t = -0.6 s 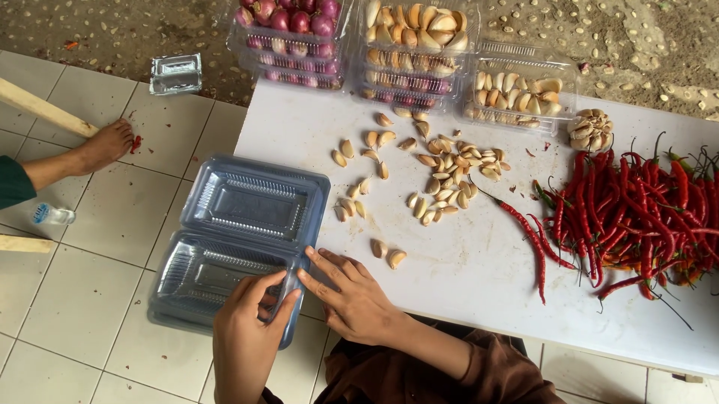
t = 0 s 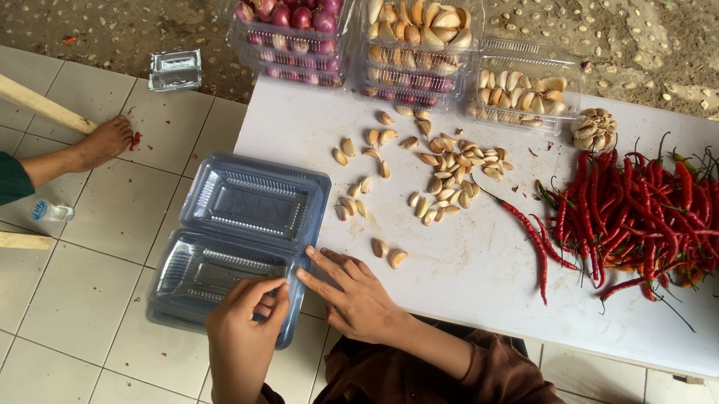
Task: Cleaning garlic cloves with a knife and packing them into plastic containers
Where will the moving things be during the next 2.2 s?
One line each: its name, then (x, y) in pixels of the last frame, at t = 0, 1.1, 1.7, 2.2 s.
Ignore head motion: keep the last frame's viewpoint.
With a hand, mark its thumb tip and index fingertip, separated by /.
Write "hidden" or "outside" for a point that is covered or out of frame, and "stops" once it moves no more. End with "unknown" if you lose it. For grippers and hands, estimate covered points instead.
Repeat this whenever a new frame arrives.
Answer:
clear plastic clamshell container: (239, 242) (332, 228) (498, 219) (480, 209)
left hand: (284, 288)/(284, 282) (394, 276)/(394, 273) (392, 222)/(400, 219) (391, 256)/(395, 240)
right hand: (331, 302)/(300, 271) (397, 242)/(394, 244) (562, 238)/(553, 240) (537, 233)/(534, 231)

